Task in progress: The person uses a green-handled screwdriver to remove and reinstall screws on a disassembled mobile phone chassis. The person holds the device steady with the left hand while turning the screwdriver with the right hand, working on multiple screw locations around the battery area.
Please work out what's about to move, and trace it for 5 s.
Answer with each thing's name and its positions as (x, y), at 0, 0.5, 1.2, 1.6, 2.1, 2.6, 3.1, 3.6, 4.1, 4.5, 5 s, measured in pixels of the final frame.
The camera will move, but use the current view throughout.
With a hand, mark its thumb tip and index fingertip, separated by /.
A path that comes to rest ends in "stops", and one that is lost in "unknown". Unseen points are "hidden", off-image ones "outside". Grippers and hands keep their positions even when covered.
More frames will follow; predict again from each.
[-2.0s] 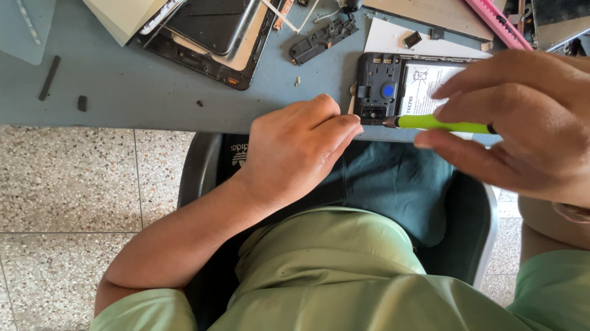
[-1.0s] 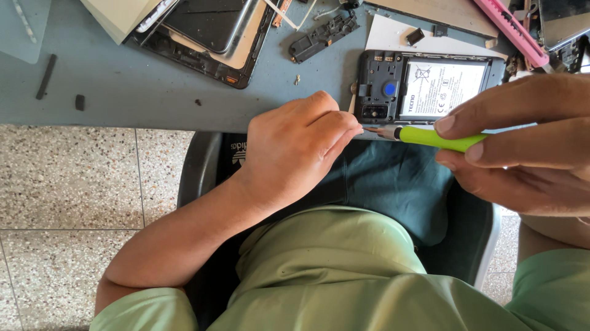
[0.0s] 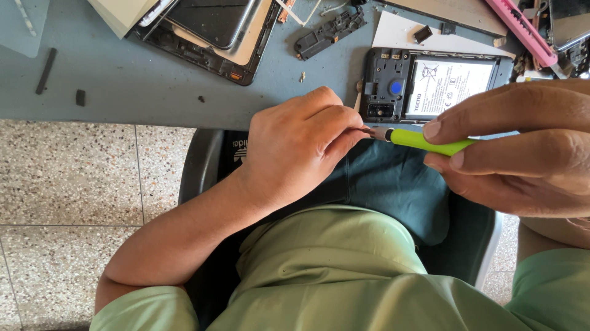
green-handled screwdriver: (429, 142) (430, 127) (423, 119) (422, 120) (423, 115) (431, 105) (428, 116) (431, 112) (424, 125) (426, 122) (427, 120)
left hand: (366, 135)/(356, 125) (367, 132)/(370, 79) (363, 131)/(375, 65) (364, 130)/(377, 60) (364, 127)/(383, 62) (364, 130)/(381, 63) (362, 127)/(371, 73) (361, 123)/(366, 71) (362, 123)/(369, 71) (358, 122)/(376, 69) (356, 119)/(371, 70)
right hand: (429, 158)/(458, 154) (437, 145)/(457, 135) (426, 137)/(437, 121) (421, 135)/(431, 110) (415, 130)/(425, 99) (414, 120)/(428, 78) (424, 122)/(424, 93) (409, 127)/(416, 78) (420, 138)/(421, 101) (420, 134)/(438, 112) (430, 128)/(436, 110)

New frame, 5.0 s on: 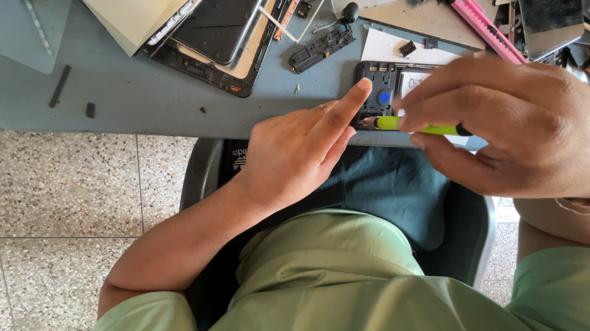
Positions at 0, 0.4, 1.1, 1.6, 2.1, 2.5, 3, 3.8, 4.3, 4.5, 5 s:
green-handled screwdriver: (415, 126) (413, 128) (416, 133) (416, 132) (415, 139) (484, 73) (450, 12) (500, 37) (472, 50) (463, 81) (439, 54)
left hand: (349, 127)/(360, 81) (350, 127)/(364, 72) (348, 127)/(359, 74) (350, 129)/(356, 72) (356, 133)/(349, 62) (352, 131)/(349, 62) (355, 133)/(351, 75) (347, 126)/(351, 96) (337, 118)/(337, 94) (344, 118)/(342, 90) (345, 102)/(347, 79)
right hand: (419, 134)/(422, 116) (417, 139)/(423, 122) (398, 159)/(421, 118) (411, 145)/(421, 115) (397, 144)/(408, 119) (439, 93)/(472, 60) (457, 43)/(475, 15) (500, 61)/(541, 40) (496, 52)/(516, 39) (489, 82)/(501, 67) (453, 66)/(475, 49)

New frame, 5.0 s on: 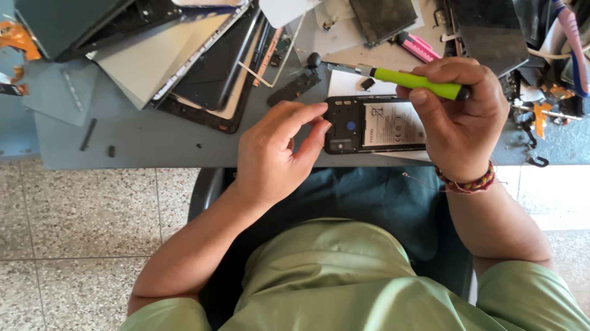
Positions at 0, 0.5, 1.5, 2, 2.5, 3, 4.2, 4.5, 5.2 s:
green-handled screwdriver: (404, 80) (396, 79) (403, 123) (406, 126) (410, 127) (413, 129) (409, 132) (479, 110) (532, 115)
left hand: (324, 126)/(322, 107) (327, 127)/(324, 108) (333, 130)/(328, 113) (332, 129)/(328, 116) (330, 131)/(331, 119) (335, 132)/(334, 121) (342, 142)/(334, 125) (342, 145)/(334, 116) (340, 145)/(334, 129)
right hand: (418, 90)/(434, 74) (407, 89)/(423, 74) (417, 131)/(430, 119) (423, 135)/(435, 120) (427, 136)/(439, 120) (431, 138)/(443, 118) (426, 136)/(442, 117) (492, 120)/(513, 100) (541, 117)/(544, 110)

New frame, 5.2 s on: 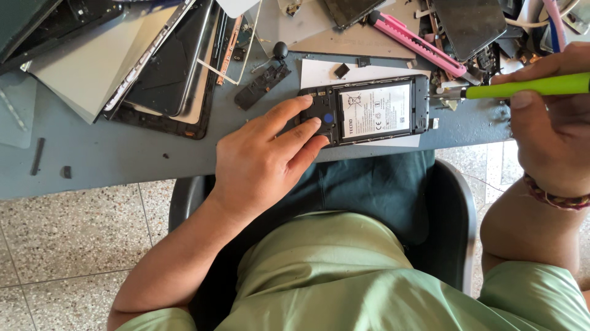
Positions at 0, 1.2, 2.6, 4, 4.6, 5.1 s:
green-handled screwdriver: (516, 89) (502, 76) (501, 85) (402, 59) (434, 68) (441, 70)
right hand: (526, 90)/(528, 83) (498, 82)/(513, 59) (500, 97)/(509, 72) (407, 69)/(445, 40) (438, 78)/(477, 44) (447, 78)/(486, 46)

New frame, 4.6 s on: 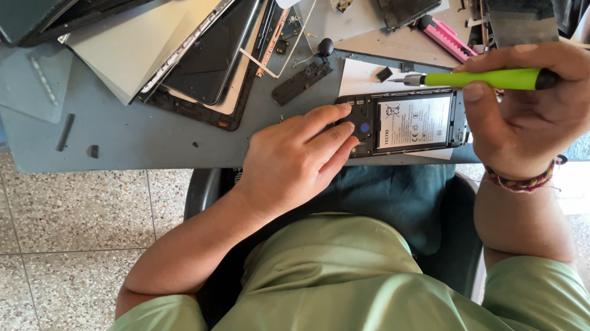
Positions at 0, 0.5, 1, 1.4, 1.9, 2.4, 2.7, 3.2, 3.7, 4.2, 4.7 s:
green-handled screwdriver: (472, 80) (479, 83) (476, 75) (526, 86) (400, 81) (397, 87) (395, 90) (378, 89) (454, 85) (425, 85) (442, 117)
left hand: (355, 141)/(349, 127) (354, 139)/(350, 123) (353, 136)/(350, 122) (352, 136)/(349, 122) (352, 137)/(351, 122) (353, 138)/(351, 123) (354, 139)/(352, 123) (356, 137)/(353, 123) (354, 137)/(349, 124) (352, 137)/(350, 123) (346, 126)/(350, 110)
right hand: (474, 91)/(522, 61) (484, 92)/(531, 63) (484, 83)/(526, 53) (522, 70)/(559, 29) (401, 83)/(383, 63) (390, 90)/(384, 82) (393, 93)/(385, 80) (378, 97)/(366, 83) (444, 93)/(461, 65) (427, 100)/(444, 68) (471, 126)/(471, 94)

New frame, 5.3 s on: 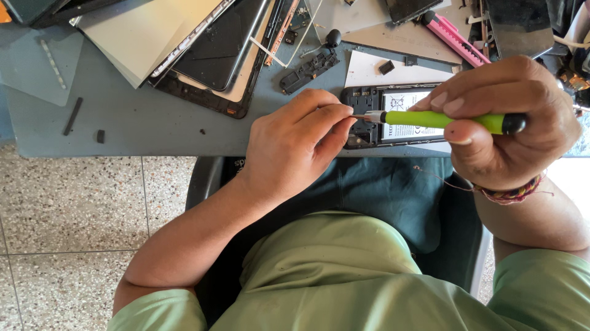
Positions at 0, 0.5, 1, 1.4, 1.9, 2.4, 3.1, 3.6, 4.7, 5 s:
green-handled screwdriver: (437, 120) (434, 122) (477, 118) (525, 92) (521, 89) (531, 91) (521, 138) (515, 129) (522, 134) (526, 120)
left hand: (351, 120)/(345, 112) (349, 121)/(344, 114) (351, 124)/(347, 86) (347, 127)/(347, 98) (346, 126)/(347, 103) (349, 125)/(349, 102) (340, 123)/(341, 103) (340, 124)/(341, 104) (337, 131)/(347, 116) (354, 136)/(345, 111)
right hand: (456, 134)/(461, 103) (447, 136)/(457, 105) (498, 133)/(498, 108) (536, 85)/(531, 74) (540, 75)/(522, 79) (553, 84)/(533, 83) (548, 132)/(530, 130) (537, 115)/(524, 118) (509, 138)/(520, 113) (503, 127)/(508, 108)

